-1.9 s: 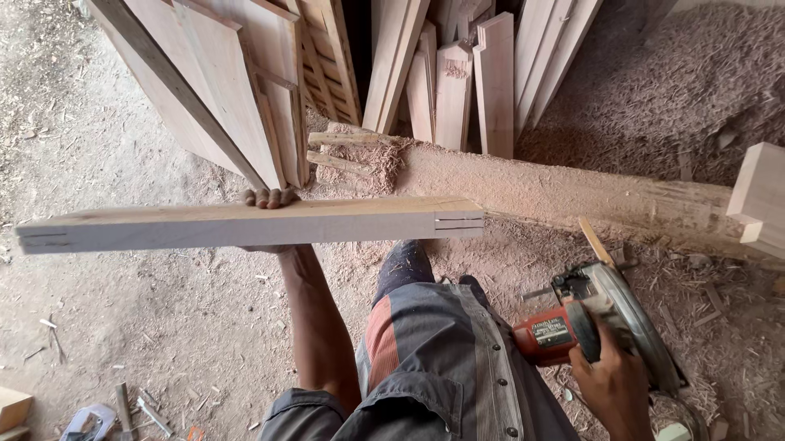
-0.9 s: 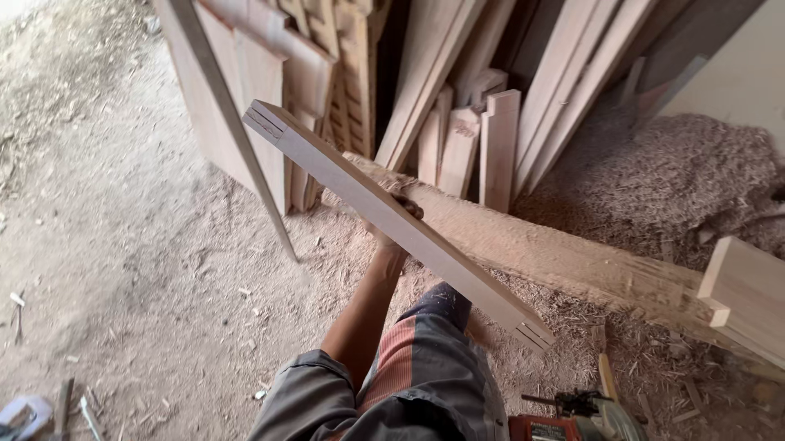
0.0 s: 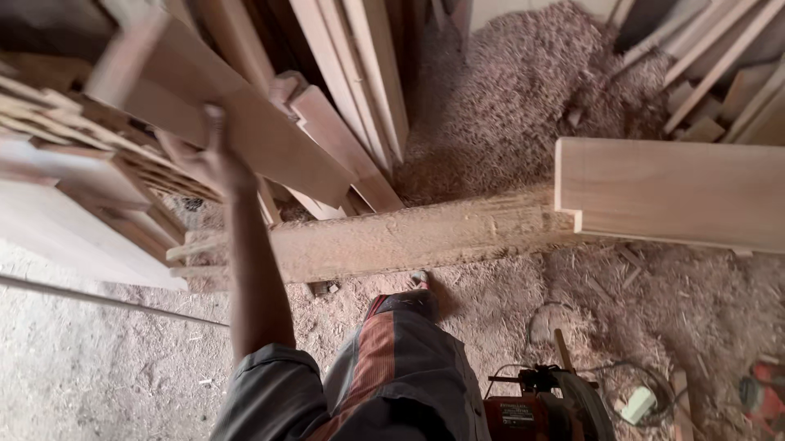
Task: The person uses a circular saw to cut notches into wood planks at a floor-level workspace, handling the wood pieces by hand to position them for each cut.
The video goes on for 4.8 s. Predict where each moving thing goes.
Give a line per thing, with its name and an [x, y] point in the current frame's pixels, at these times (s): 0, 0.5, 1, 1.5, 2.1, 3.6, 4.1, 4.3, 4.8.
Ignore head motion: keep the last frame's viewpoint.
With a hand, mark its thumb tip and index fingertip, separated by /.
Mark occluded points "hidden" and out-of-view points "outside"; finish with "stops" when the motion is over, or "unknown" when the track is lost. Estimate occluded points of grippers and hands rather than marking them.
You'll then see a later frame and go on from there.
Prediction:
wooden plank with slotted ends: [227, 116] [374, 167] [376, 178] [362, 172] stops
wide notched wooden board: [675, 194] [675, 194] [675, 194] [675, 194] [704, 208] [276, 337] [273, 313] [276, 308] [258, 296]
red and grey circular saw: [548, 410] [569, 434] outside outside outside [484, 423] [477, 394] [483, 390] [493, 382]
left hand: [215, 111]/[172, 104] [374, 158]/[362, 145] [336, 151]/[328, 148] [560, 183]/[537, 152] [609, 194]/[608, 186] [278, 340]/[285, 343] [279, 300]/[279, 314] [291, 293]/[278, 311] [275, 277]/[280, 292]
right hand: [549, 395]/[557, 380] [554, 416]/[561, 401] [557, 429]/[561, 417] outside outside outside/[490, 406] [471, 415]/[482, 379] [484, 414]/[486, 375] [492, 409]/[503, 372]

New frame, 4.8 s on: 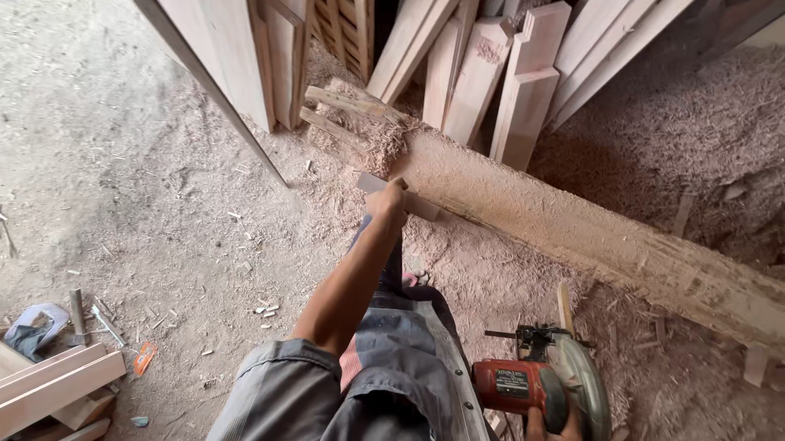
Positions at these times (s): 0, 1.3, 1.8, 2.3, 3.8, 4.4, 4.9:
wide notched wooden board: [400, 197] [416, 164] stops
red and grey circular saw: [546, 383] [466, 262] [454, 254] [429, 244] [375, 218] [332, 206] [483, 257]
left hand: [403, 180]/[393, 194] [413, 241]/[403, 218] [398, 238]/[393, 217] [372, 231]/[369, 210] [321, 211]/[318, 193] [257, 193]/[255, 169] [396, 237]/[385, 217]
right hand: [537, 405]/[558, 380] [474, 310]/[475, 288] [461, 301]/[460, 281] [426, 294]/[426, 269] [361, 277]/[365, 242] [335, 275]/[323, 237] [465, 295]/[467, 270]

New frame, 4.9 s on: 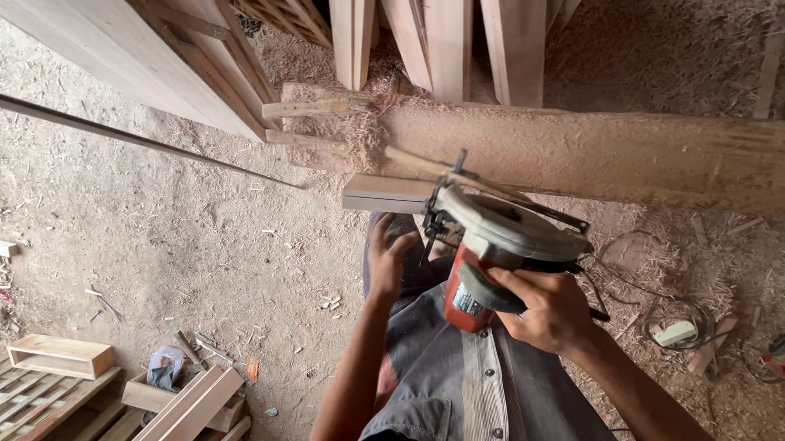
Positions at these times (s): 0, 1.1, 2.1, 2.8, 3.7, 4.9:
wide notched wooden board: [392, 194] [392, 194] [392, 194] [392, 194] [392, 194] [478, 261]
red and grey circular saw: [500, 251] [457, 247] [434, 239] [394, 230] [377, 246] [610, 363]
left hand: [409, 236]/[392, 214] [395, 242]/[382, 220] [375, 238]/[361, 216] [335, 234]/[321, 214] [246, 243]/[258, 219] [468, 245]/[494, 213]
right hand: [491, 298]/[486, 272] [481, 310]/[469, 279] [463, 293]/[454, 269] [414, 288]/[407, 263] [393, 306]/[368, 270] [574, 395]/[590, 365]

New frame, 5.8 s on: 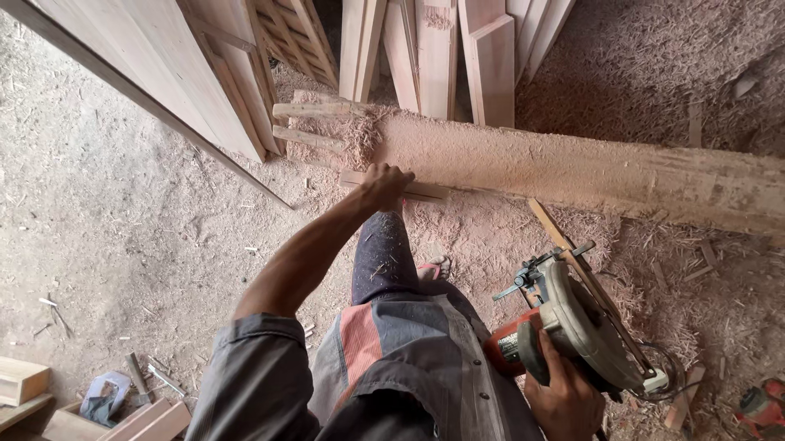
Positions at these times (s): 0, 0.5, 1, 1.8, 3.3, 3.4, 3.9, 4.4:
red and grey circular saw: [567, 328] [543, 274] [516, 245] [479, 229] [463, 226] [463, 221] [471, 220] [460, 236]
left hand: [404, 200]/[410, 183] [400, 196]/[401, 186] [395, 186]/[403, 178] [429, 226]/[415, 206] [418, 232]/[407, 211] [409, 228]/[401, 206] stops
right hand: [533, 369]/[544, 331] [532, 319]/[535, 287] [515, 290]/[509, 265] [501, 259]/[498, 250] [460, 262]/[461, 255] [452, 265]/[455, 253] [454, 274]/[455, 246] [468, 276]/[464, 254]

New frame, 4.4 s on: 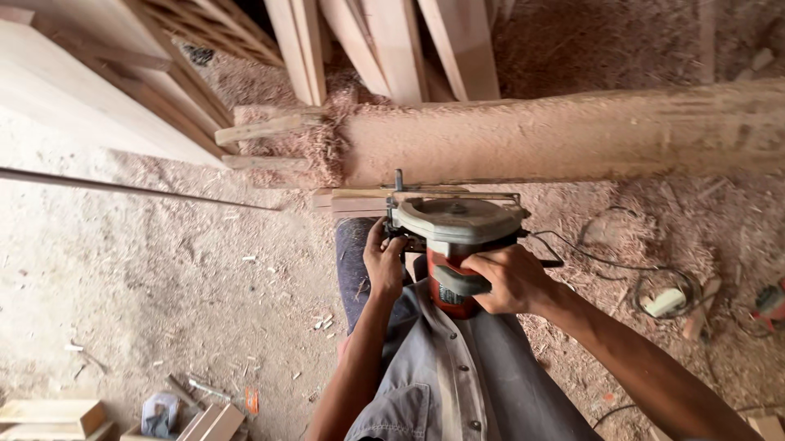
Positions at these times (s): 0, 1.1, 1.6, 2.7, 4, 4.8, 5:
red and grey circular saw: [456, 241] [406, 243] [384, 243] [324, 256] [453, 237] [427, 234] [421, 234]
left hand: [401, 239]/[391, 217] [355, 245]/[346, 224] [336, 245]/[328, 226] [256, 263]/[253, 241] [397, 242]/[385, 220] [375, 241]/[360, 221] [369, 241]/[354, 221]
right hand: [473, 289]/[465, 268] [414, 300]/[404, 273] [391, 298]/[380, 272] [336, 315]/[319, 287] [474, 287]/[466, 264] [453, 284]/[444, 261] [446, 282]/[438, 262]

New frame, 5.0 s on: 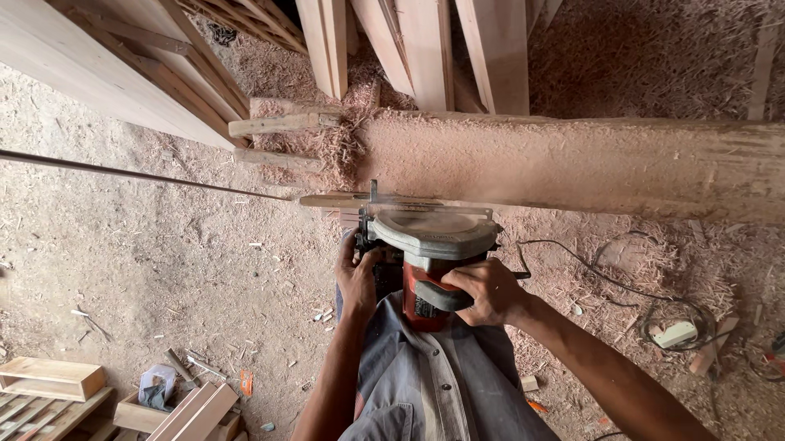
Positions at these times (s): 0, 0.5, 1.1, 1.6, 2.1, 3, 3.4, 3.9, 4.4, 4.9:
wide notched wooden board: [352, 217] [352, 217] [352, 217] [352, 217] [352, 217] [393, 279] outside [318, 309] [312, 313] [319, 277]
red and grey circular saw: [432, 251] [400, 249] [370, 246] [348, 247] [524, 286] [600, 370] [591, 361] [597, 358] [610, 352] [606, 364]
left hand: [376, 251]/[363, 228] [347, 249]/[332, 226] [319, 248]/[305, 224] [296, 251]/[282, 227] [360, 255]/[364, 241] [383, 269]/[388, 240] outside [193, 399]/[189, 400] [273, 310]/[249, 298] [458, 230]/[426, 179]
right hand: [453, 304]/[446, 284] [414, 301]/[410, 281] [386, 305]/[375, 278] [367, 299]/[346, 271] [514, 338]/[515, 307] [565, 400]/[592, 377] [568, 389]/[591, 365] [571, 384]/[591, 364] [580, 379]/[607, 356] [578, 397]/[585, 379]

